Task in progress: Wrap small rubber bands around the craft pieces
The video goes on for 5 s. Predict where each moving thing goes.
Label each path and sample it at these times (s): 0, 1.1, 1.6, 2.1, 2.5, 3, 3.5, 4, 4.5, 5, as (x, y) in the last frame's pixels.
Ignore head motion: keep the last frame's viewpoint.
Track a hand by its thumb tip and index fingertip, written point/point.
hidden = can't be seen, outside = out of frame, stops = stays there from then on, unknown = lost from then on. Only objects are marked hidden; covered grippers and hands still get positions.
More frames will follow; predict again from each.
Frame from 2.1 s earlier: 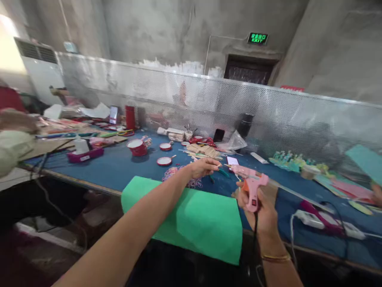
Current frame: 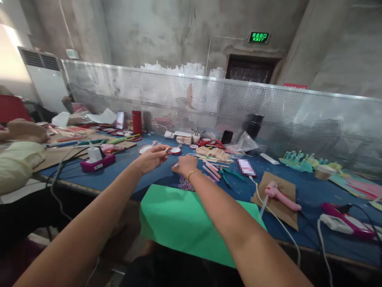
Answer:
round red-rimmed craft piece with handle: hidden (228, 189) (226, 190) (226, 191) (226, 190) (228, 186) (227, 186) (228, 179) (209, 157) (207, 158)
small pale pink craft stick: (167, 149) (223, 165) (220, 168) (220, 168) (219, 168) (226, 165) (225, 166) (229, 158) hidden hidden
left hand: (168, 153)/(168, 148) (217, 169)/(220, 166) (216, 169)/(220, 167) (217, 170)/(221, 167) (217, 169)/(221, 166) (223, 158)/(221, 160) (227, 159)/(223, 164) (219, 156)/(218, 161) (214, 161)/(208, 160) (211, 162)/(206, 160)
right hand: (173, 164)/(182, 161) (228, 199)/(225, 175) (227, 201)/(223, 177) (227, 200)/(222, 177) (227, 200)/(223, 177) (227, 193)/(228, 173) (227, 193)/(228, 174) (224, 185)/(232, 167) (208, 164)/(214, 147) (208, 168)/(214, 152)

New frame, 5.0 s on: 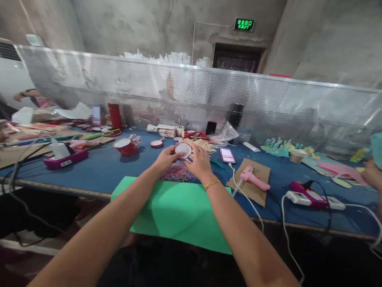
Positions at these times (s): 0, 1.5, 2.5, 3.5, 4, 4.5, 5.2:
round red-rimmed craft piece with handle: (183, 151) (174, 161) (173, 163) (181, 158) (182, 158) (180, 159) (177, 161)
left hand: (186, 154)/(183, 152) (170, 140)/(176, 141) (169, 140)/(174, 140) (169, 144)/(167, 154) (170, 143)/(166, 147) (167, 142)/(168, 142) (178, 148)/(178, 151)
right hand: (185, 160)/(190, 144) (170, 172)/(174, 153) (169, 174)/(173, 153) (178, 166)/(183, 150) (178, 166)/(183, 150) (176, 167)/(181, 151) (174, 170)/(178, 152)

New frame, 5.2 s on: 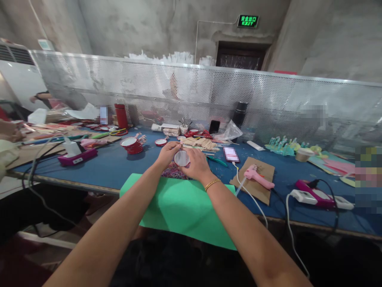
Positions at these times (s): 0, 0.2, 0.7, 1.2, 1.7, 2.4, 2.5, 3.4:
round red-rimmed craft piece with handle: (181, 159) (181, 159) (183, 157) (184, 157) (190, 152) (190, 154) (190, 154) (154, 147)
left hand: (182, 145)/(182, 148) (180, 145)/(181, 148) (178, 143)/(177, 143) (161, 137)/(160, 142) (149, 134)/(154, 144) (176, 143)/(172, 138) (177, 144)/(177, 143) (148, 144)/(145, 149)
right hand: (178, 167)/(182, 149) (179, 166)/(182, 150) (180, 164)/(184, 149) (181, 164)/(185, 148) (186, 160)/(192, 145) stops

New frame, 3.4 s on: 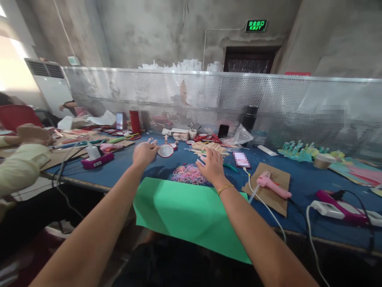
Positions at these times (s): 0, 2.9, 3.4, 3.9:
left hand: (160, 147)/(157, 152) (178, 148)/(173, 144) unknown

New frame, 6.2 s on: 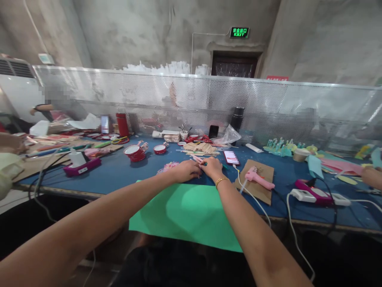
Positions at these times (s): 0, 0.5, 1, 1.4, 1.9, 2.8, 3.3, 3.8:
pile of small colorful rubber bands: (171, 167) (177, 171) (184, 170) (182, 169) (187, 167) (178, 167) stops
left hand: (197, 176)/(201, 178) (176, 180)/(180, 162) (191, 173)/(193, 164) (184, 167)/(186, 153) (187, 172)/(186, 156) (175, 173)/(177, 158) (163, 180)/(166, 181) (171, 177)/(174, 175)

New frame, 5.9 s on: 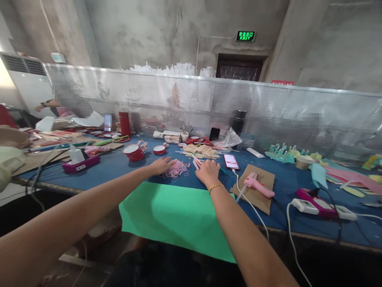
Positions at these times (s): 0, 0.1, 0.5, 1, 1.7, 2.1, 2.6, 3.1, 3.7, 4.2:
right hand: (199, 170)/(201, 167) (199, 170)/(201, 167) (199, 169)/(202, 167) (199, 169)/(202, 167) (192, 162)/(191, 163) (189, 159)/(188, 160) (186, 160)/(185, 161) (190, 158)/(191, 160) (185, 159)/(185, 161) (192, 170)/(193, 170)

